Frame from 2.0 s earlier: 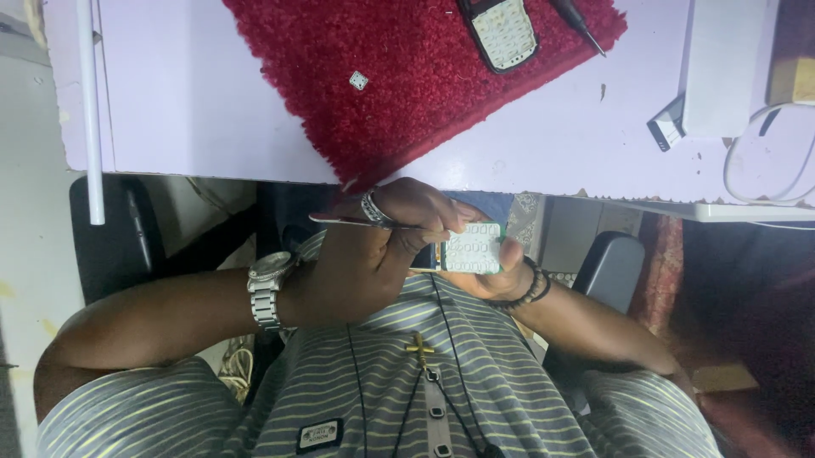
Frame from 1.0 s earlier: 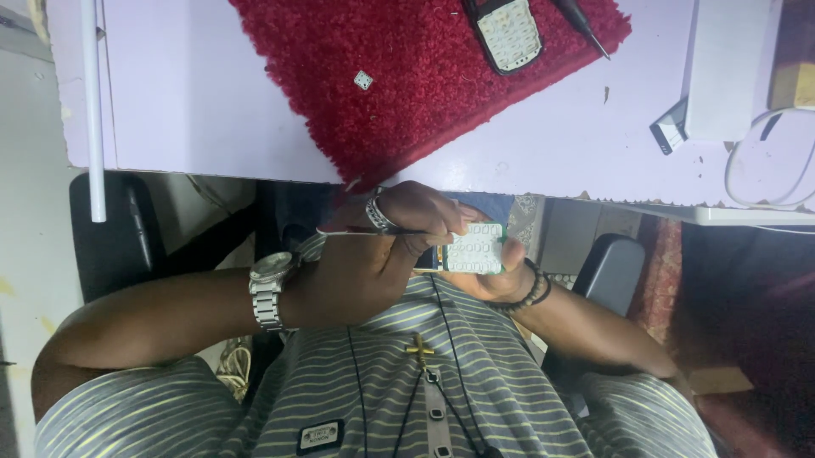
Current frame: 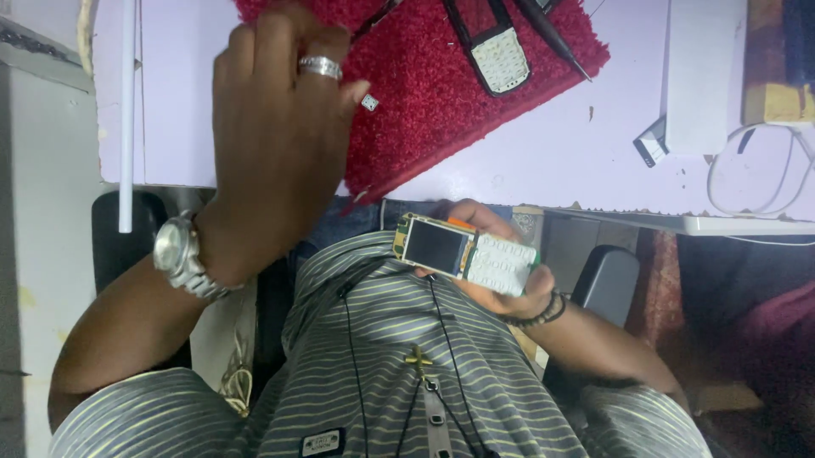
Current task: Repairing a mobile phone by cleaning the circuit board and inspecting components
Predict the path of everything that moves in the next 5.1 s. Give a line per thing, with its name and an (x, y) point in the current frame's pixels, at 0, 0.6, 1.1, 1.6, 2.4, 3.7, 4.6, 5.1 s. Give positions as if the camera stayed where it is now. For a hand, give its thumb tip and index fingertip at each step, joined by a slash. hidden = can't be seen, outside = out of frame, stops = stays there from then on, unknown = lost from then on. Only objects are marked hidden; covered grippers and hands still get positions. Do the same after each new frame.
phone circuit board with screen: (465, 254) (421, 304) (392, 337) (367, 288) (343, 95) (323, 96) (326, 99) (331, 99)
metal tweezers: (369, 23) (333, 36) (333, 36) (333, 36) (333, 36) (333, 36) hidden hidden
orange phone battery: (461, 225) hidden hidden hidden (445, 225) outside outside outside
left hand: (358, 78)/(338, 48) (392, 232)/(449, 268) (343, 275)/(391, 312) (310, 249)/(409, 274) (264, 3)/(399, 58) (250, 35)/(376, 59) (258, 32)/(377, 77) (266, 37)/(387, 84)
right hand: (545, 282)/(446, 237) (374, 368)/(348, 375) (400, 332)/(383, 319) (392, 221)/(380, 214) (465, 214)/(455, 211) (400, 1)/outside (368, 30)/(375, 26) outside

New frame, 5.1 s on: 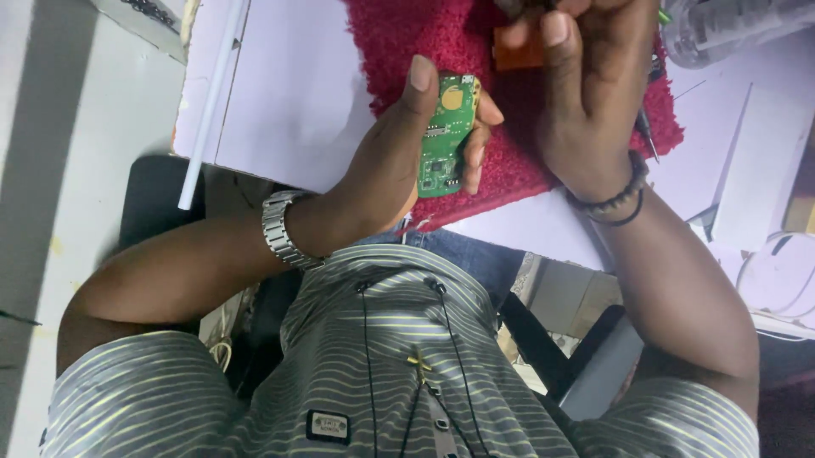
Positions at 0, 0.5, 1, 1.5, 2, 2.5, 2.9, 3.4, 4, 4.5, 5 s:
phone circuit board with screen: (446, 135) (427, 124) (428, 118) (424, 124) (464, 73) (473, 62) (472, 62) (453, 49) (471, 63) (474, 72) (472, 82)
metal tweezers: hidden (524, 66) (556, 54) (570, 11) (508, 59) (526, 59) (527, 61) (562, 41) (652, 65) (572, 76) (571, 98)
left hand: (414, 68)/(495, 128) (386, 52)/(478, 113) (386, 48)/(475, 112) (371, 62)/(473, 96) (444, 109)/(456, 38) (460, 119)/(471, 64) (460, 120)/(471, 65) (452, 109)/(458, 52) (453, 117)/(470, 69) (459, 126)/(471, 70) (461, 121)/(471, 86)
right hand: (558, 20)/(559, 25) (548, 76)/(558, 60) (590, 149)/(587, 57) (524, 129)/(517, 120) (495, 118)/(492, 90) (490, 114)/(499, 70) (487, 117)/(498, 69) (522, 91)/(536, 29) (647, 63)/(605, 62) (542, 75)/(557, 59) (567, 57)/(582, 47)

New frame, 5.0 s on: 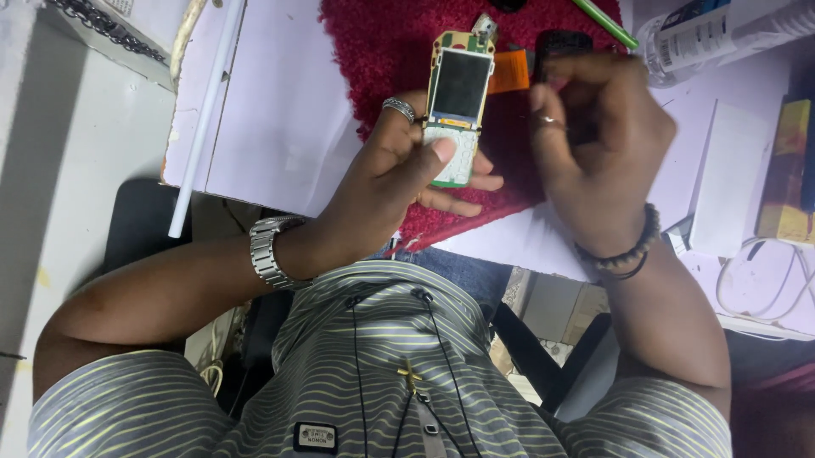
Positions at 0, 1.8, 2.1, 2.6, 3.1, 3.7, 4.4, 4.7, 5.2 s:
phone circuit board with screen: (457, 109) (459, 134) (453, 127) (450, 123) (439, 114) (453, 130) (461, 138) (464, 145) (468, 144)
metal tweezers: (551, 121) (517, 103) stops
green toothbrush: (599, 17) hidden hidden (528, 102) (521, 97) (656, 13) (547, 98) (547, 99) (559, 108)
left hand: (448, 147)/(457, 112) (456, 146)/(462, 133) (450, 137)/(448, 144) (441, 137)/(450, 134) (432, 124)/(448, 111) (442, 148)/(451, 147) (450, 162)/(458, 157) (453, 169)/(458, 163) (456, 171)/(460, 163)

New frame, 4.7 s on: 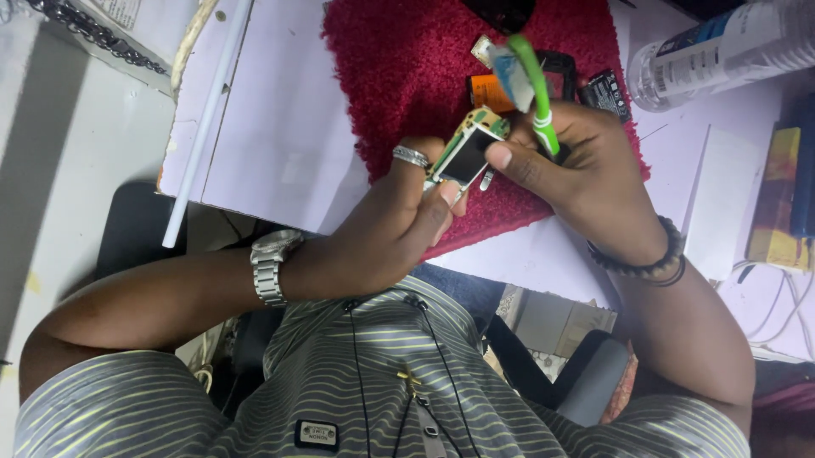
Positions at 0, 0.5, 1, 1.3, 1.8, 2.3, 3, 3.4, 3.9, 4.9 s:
phone circuit board with screen: (461, 165) (466, 165) (462, 167) (462, 167) (444, 149) (452, 155) (461, 166) (459, 171) (464, 175) (429, 134)
green toothbrush: (544, 125) (558, 134) (538, 170) (531, 190) (567, 84) (572, 102) (549, 105) (550, 118) (531, 122) (506, 124)
left hand: (449, 189)/(454, 182) (452, 191)/(456, 182) (451, 195)/(455, 175) (452, 196)/(455, 169) (435, 158)/(451, 157) (446, 172)/(454, 169) (453, 193)/(457, 174) (452, 197)/(457, 172) (450, 196)/(463, 169) (432, 155)/(431, 155)
right hand: (489, 151)/(520, 167) (483, 155)/(514, 179) (480, 160)/(510, 141) (476, 172)/(505, 159) (503, 123)/(495, 110) (495, 135)/(497, 133) (496, 143)/(511, 149) (488, 145)/(517, 161) (493, 148)/(507, 127) (517, 117)/(522, 130)

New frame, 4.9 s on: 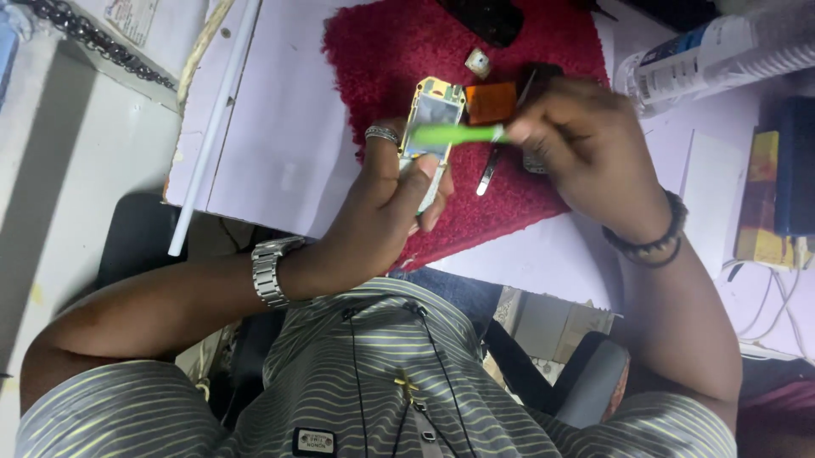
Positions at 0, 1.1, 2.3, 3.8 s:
phone circuit board with screen: (429, 142) (412, 135) (416, 140) (409, 134)
green toothbrush: (504, 132) (514, 117) stops
clear plastic bottle: (722, 61) hidden (686, 81) (641, 58)
left hand: (433, 163)/(432, 163) (418, 156)/(417, 153) (417, 154)/(420, 151) (410, 148)/(413, 148)
right hand: (513, 126)/(518, 138) (617, 54)/(637, 40) (688, 137)/outside (690, 73)/(720, 10)

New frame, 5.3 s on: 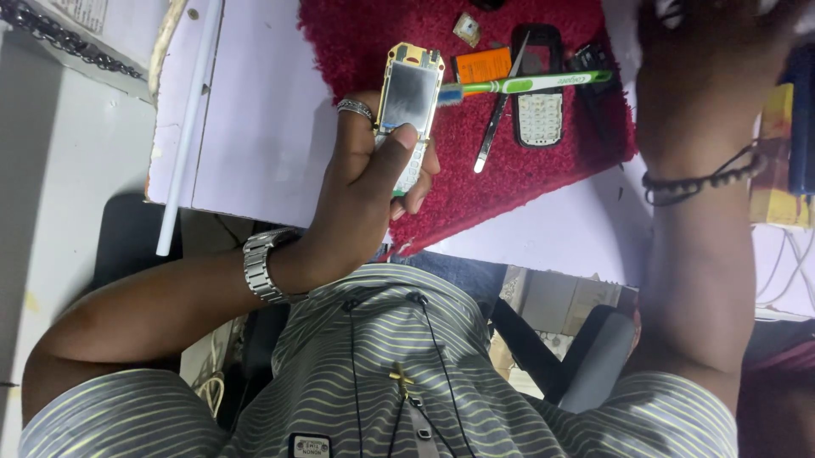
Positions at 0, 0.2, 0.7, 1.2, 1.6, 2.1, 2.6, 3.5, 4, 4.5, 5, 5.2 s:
green toothbrush: (525, 84) (525, 84) (519, 60) (497, 103) (488, 109) (509, 91) (486, 124) (515, 87) (572, 47) (483, 118) (629, 5) (588, 32)
left hand: (410, 132)/(411, 126) (409, 134)/(409, 129) (408, 133)/(412, 133) (412, 139)/(416, 139) (407, 135)/(413, 132) (411, 137)/(416, 134) (416, 141)/(422, 135) (418, 148)/(420, 148) (410, 148)/(417, 156) (410, 151)/(418, 145) (408, 154)/(413, 146) (404, 141)/(410, 134)

